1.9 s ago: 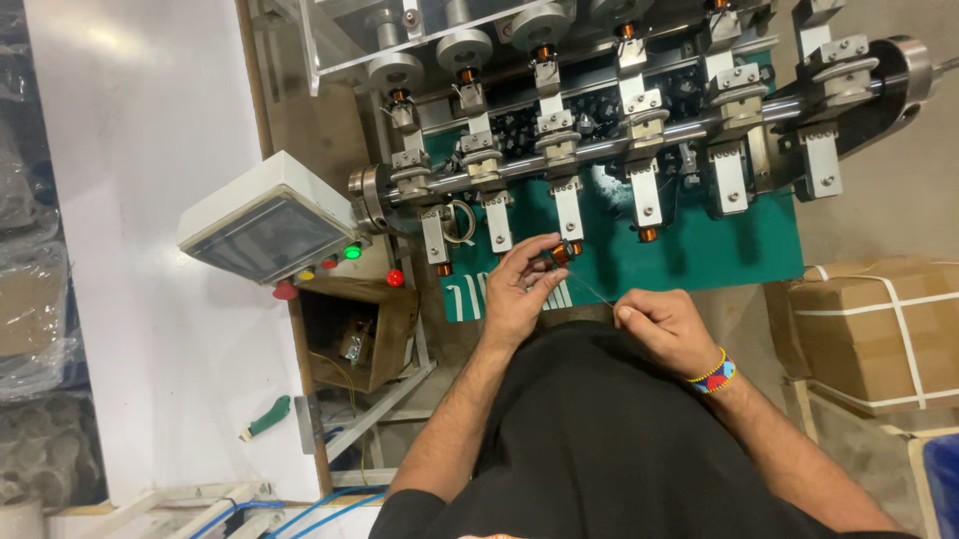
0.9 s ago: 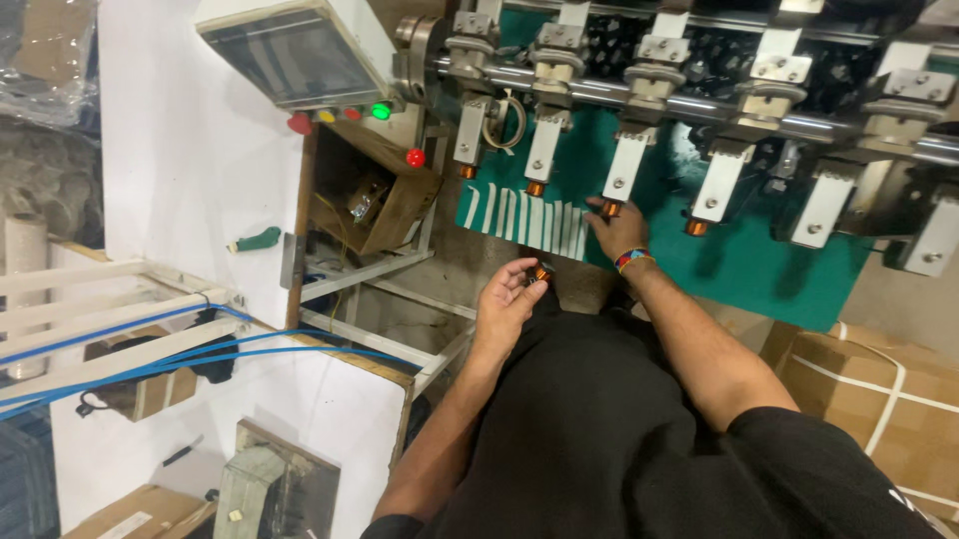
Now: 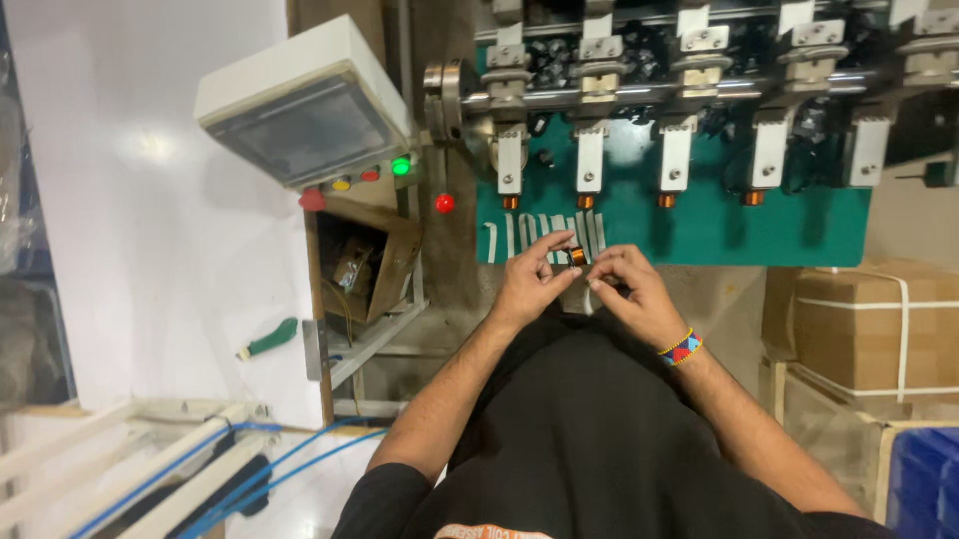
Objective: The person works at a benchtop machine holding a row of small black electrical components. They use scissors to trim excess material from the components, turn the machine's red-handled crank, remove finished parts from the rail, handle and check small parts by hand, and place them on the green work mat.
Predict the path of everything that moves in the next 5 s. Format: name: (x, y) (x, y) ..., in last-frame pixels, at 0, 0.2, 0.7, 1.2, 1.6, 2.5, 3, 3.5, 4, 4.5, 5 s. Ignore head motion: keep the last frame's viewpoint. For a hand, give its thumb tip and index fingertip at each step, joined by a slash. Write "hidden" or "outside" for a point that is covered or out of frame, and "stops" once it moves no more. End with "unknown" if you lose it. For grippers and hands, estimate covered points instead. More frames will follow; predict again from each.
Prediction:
copper-wound bobbin: (575, 256) (608, 254) (626, 259) (690, 260) (753, 258) (773, 225) stops
copper-wound bobbin: (754, 196) (754, 196) (754, 196) (754, 196) (743, 212) (722, 244) (646, 253) (639, 236) (590, 254) (576, 272) (619, 256)
white tape strip: (589, 293) (612, 270) (635, 271) (697, 260) hidden hidden hidden hidden hidden hidden hidden
white tape strip: (601, 232) (601, 232) (601, 232) (601, 232) (601, 232) (601, 232) (601, 232) (601, 232) (601, 232) (592, 273) (625, 260)
left hand: (577, 273)/(571, 232) (597, 277)/(611, 233) (615, 265)/(624, 247) (672, 275)/(675, 216) (746, 237)/(763, 215) (682, 264)/(688, 241) (638, 268)/(649, 237) (636, 258)/(635, 227) (590, 267)/(576, 248) (582, 284)/(564, 260) (615, 267)/(622, 235)
right hand: (597, 275)/(595, 266) (612, 260)/(613, 236) (651, 284)/(650, 279) (702, 272)/(700, 246) (744, 257)/(748, 250) (715, 232)/(709, 265) (663, 266)/(645, 299) (652, 266)/(658, 273) (636, 245)/(633, 226) (603, 258)/(601, 252) (629, 276)/(633, 259)

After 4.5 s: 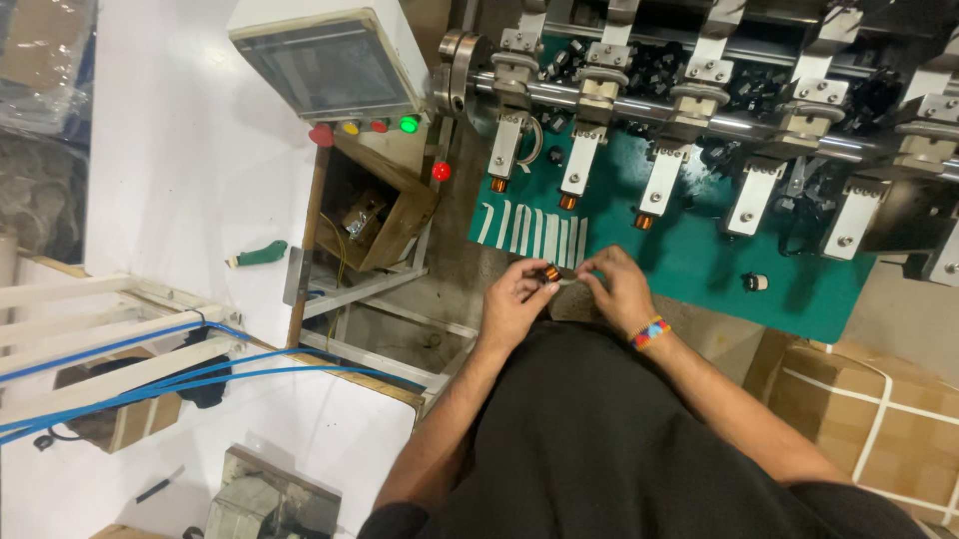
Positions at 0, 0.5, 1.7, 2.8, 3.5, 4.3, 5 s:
copper-wound bobbin: (551, 274) (590, 267) (618, 279) (740, 273) stops
copper-wound bobbin: (644, 220) (644, 220) (644, 220) (641, 220) (604, 300) (665, 297) (577, 250)
white tape strip: (569, 280) (597, 274) (618, 282) hidden hidden hidden hidden
left hand: (555, 287)/(546, 260) (584, 277)/(598, 248) (613, 290)/(622, 238) (634, 245)/(634, 257) (586, 303)/(608, 279) (642, 295)/(654, 266) (570, 262)/(568, 240)
right hand: (583, 269)/(583, 262) (596, 290)/(607, 276) (630, 285)/(631, 269) (653, 211)/(631, 218) (621, 282)/(601, 314) (679, 271)/(676, 270) (600, 270)/(600, 262)

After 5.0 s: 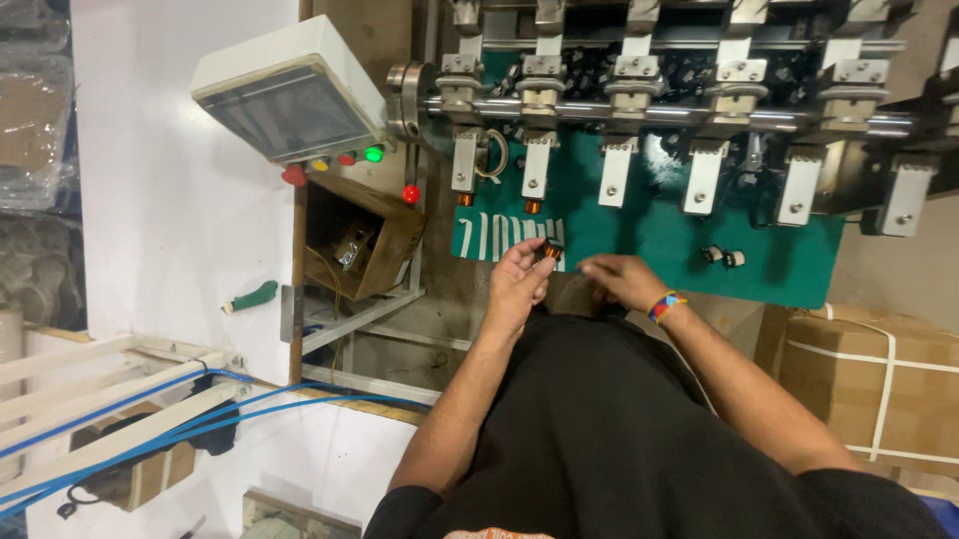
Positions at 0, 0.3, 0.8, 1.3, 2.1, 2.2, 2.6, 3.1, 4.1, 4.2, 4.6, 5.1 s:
copper-wound bobbin: (551, 252) (509, 278) (564, 264) (592, 260) (629, 277) (627, 274) (693, 273) (712, 240) stops
copper-wound bobbin: (533, 205) (533, 205) (533, 205) (533, 205) (533, 205) (533, 205) (533, 205) (533, 205) (620, 272) (639, 281) (646, 266) (582, 247)
white tape strip: (560, 240) (556, 244) (558, 300) (599, 274) (635, 279) (632, 276) hidden hidden hidden hidden hidden hidden
left hand: (549, 264)/(545, 244) (511, 288)/(506, 265) (546, 286)/(562, 252) (577, 266)/(590, 251) (628, 293)/(617, 230) (632, 289)/(615, 235) (561, 198)/(536, 180) (526, 211)/(530, 212) (598, 282)/(618, 252) (612, 287)/(633, 259) (620, 272)/(632, 248) (576, 261)/(570, 239)
right hand: (580, 268)/(580, 260) (551, 218)/(554, 208) (566, 273)/(572, 255) (615, 288)/(610, 282) (642, 272)/(642, 263) (641, 289)/(638, 267) (684, 277)/(692, 269) (570, 231)/(572, 214) (635, 253)/(626, 299) (652, 255)/(643, 304) (651, 262)/(643, 275) (570, 298)/(570, 309)

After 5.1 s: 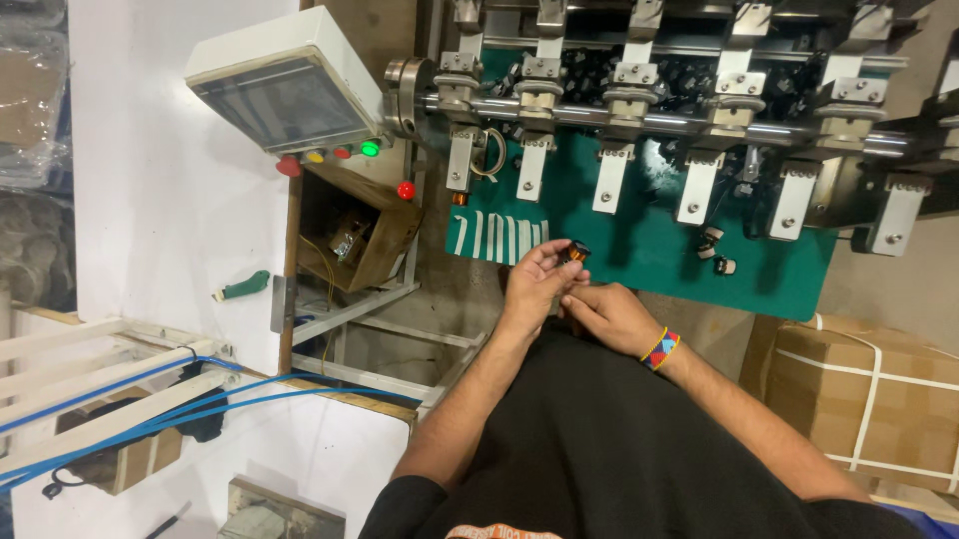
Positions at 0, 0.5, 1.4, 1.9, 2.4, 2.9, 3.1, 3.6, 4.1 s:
copper-wound bobbin: (577, 253) (487, 269) (572, 254) (622, 270) (625, 297) (733, 286) (731, 259) (746, 260) (746, 260)
copper-wound bobbin: (458, 198) (458, 198) (458, 198) (458, 198) (458, 198) (458, 198) (458, 198) (459, 202) (523, 266)
white tape strip: (545, 232) (536, 248) (577, 272) (632, 264) (631, 297) hidden hidden hidden hidden
left hand: (571, 265)/(566, 243) (495, 281)/(491, 259) (566, 264)/(577, 243) (610, 288)/(622, 233) (624, 298)/(617, 258) (482, 187)/(458, 174) (459, 170)/(449, 156) (499, 237)/(499, 233) (520, 278)/(535, 252)
right hand: (563, 302)/(563, 313) (535, 225)/(539, 221) (591, 290)/(592, 288) (648, 257)/(650, 242) (635, 308)/(635, 290) (715, 280)/(739, 273) (697, 255)/(727, 241) (469, 191)/(458, 205) (556, 252)/(544, 291)

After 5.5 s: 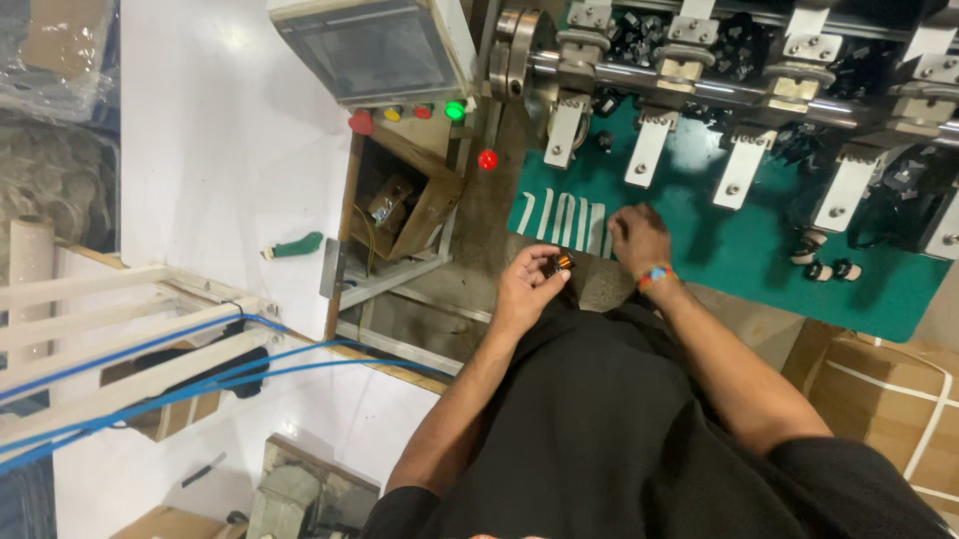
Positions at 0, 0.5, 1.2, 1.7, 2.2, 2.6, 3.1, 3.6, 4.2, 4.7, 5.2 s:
copper-wound bobbin: (562, 262) (637, 256) (655, 266) (722, 277) (733, 301) (795, 282) (800, 275) stops
white tape strip: (608, 240) (637, 257) (659, 278) (726, 271) (733, 301) hidden hidden hidden hidden hidden hidden
handful of empty black bobbins: hidden hidden hidden hidden hidden hidden hidden (697, 133) hidden hidden (661, 210)
left hand: (565, 273)/(557, 248) (621, 273)/(649, 237) (644, 265)/(655, 257) (702, 292)/(733, 237) (735, 295)/(720, 268) (673, 172)/(648, 113) (748, 124)/(753, 75) (713, 176)/(724, 133) (716, 177)/(743, 135) (699, 170)/(724, 128) (697, 167)/(702, 172)
right hand: (599, 219)/(601, 215) (634, 266)/(643, 247) (682, 293)/(684, 289) (746, 284)/(747, 269) (749, 313)/(754, 290) (771, 280)/(791, 272) (723, 352)/(726, 353) (713, 349)/(712, 345) (714, 344)/(716, 343) (712, 346)/(713, 346) (702, 291)/(703, 289)

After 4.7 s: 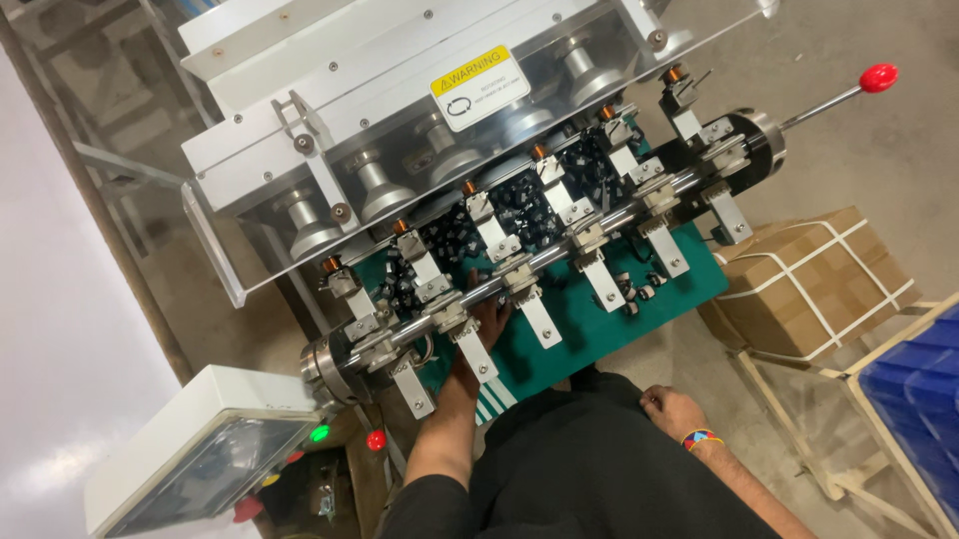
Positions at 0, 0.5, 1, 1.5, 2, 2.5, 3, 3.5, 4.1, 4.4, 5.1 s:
handful of empty black bobbins: hidden (515, 345) (540, 388) (600, 356) (617, 371) (623, 367) (657, 344) (606, 380) (616, 379) (600, 386) (572, 405)
empty black bobbin: hidden hidden (552, 358) (646, 320) (727, 252) stops
empty black bobbin: hidden hidden hidden hidden hidden (632, 332) (689, 326) (672, 284) stops
empty black bobbin: hidden hidden hidden hidden hidden hidden hidden (595, 350) (615, 339) (612, 329) (599, 309)
left hand: (512, 295)/(500, 265) (508, 303)/(514, 300) (525, 342)/(557, 355) (607, 309)/(620, 321) (619, 341)/(613, 321) (630, 332)/(615, 312) (673, 338)/(660, 306) (599, 338)/(593, 329) (591, 325)/(604, 330) (575, 336)/(590, 342) (553, 358)/(558, 358)
right hand: (634, 394)/(635, 390) (590, 370)/(590, 365) (540, 363)/(534, 342) (629, 322)/(629, 300) (711, 246)/(689, 253) (691, 273)/(664, 279) (668, 307)/(646, 325) (651, 284)/(637, 280) (625, 334)/(614, 325) (610, 335)/(599, 321) (585, 344)/(573, 328)

